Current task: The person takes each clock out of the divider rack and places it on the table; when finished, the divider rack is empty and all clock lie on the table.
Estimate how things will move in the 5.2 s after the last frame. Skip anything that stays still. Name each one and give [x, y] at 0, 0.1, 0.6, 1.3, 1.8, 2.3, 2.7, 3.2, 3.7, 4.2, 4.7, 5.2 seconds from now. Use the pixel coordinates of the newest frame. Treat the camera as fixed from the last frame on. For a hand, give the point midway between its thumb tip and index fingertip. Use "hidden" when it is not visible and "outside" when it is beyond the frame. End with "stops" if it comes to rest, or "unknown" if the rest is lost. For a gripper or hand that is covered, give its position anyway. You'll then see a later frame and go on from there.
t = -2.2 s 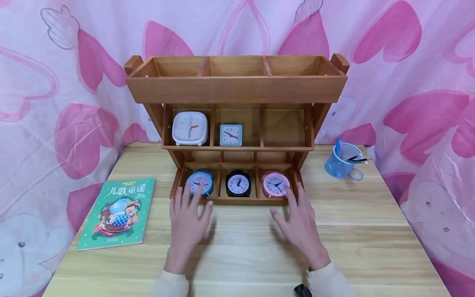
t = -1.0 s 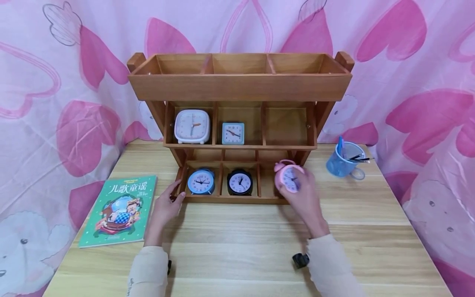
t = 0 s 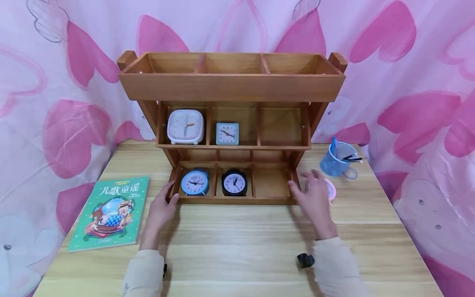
black round alarm clock: [235, 183] [235, 183] [234, 183] [248, 177] [350, 189] [354, 195] [357, 198] stops
blue round alarm clock: [194, 182] [194, 182] [194, 182] [194, 182] [194, 182] [194, 182] [194, 182] [194, 183] [195, 182] [206, 174] [308, 210] [365, 233]
right hand: [297, 181] [276, 180] [230, 182] [246, 177] [349, 186] [349, 186] [246, 181] [190, 183] [187, 184] [200, 177] [306, 210] [367, 234]

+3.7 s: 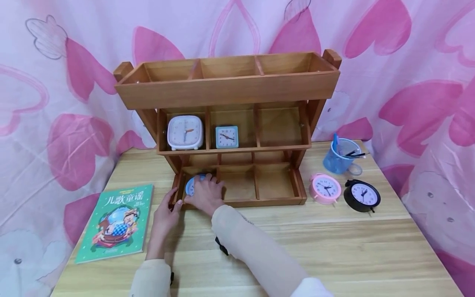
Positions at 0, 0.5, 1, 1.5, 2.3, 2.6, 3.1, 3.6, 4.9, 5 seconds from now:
blue round alarm clock: [198, 186] [207, 178] [312, 209] [372, 230] [377, 232] stops
small teal square clock: [226, 137] [226, 137] [226, 137] [226, 137] [226, 137] [226, 137] [225, 136] [265, 151] [331, 216] [331, 216]
right hand: [190, 189] [202, 181] [311, 210] [375, 231] [275, 154] [234, 130] [231, 131] [277, 144] [308, 186] [282, 172]

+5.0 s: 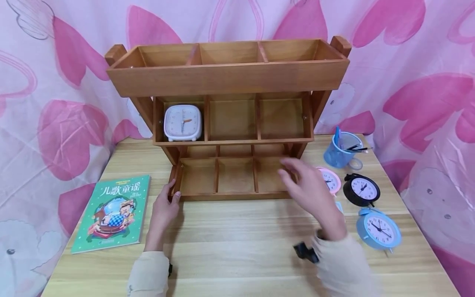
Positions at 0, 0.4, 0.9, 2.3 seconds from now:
white rounded square clock: [183, 122] [183, 122] [179, 121] [296, 210]
right hand: [283, 166] [195, 118] [188, 117] [313, 199]

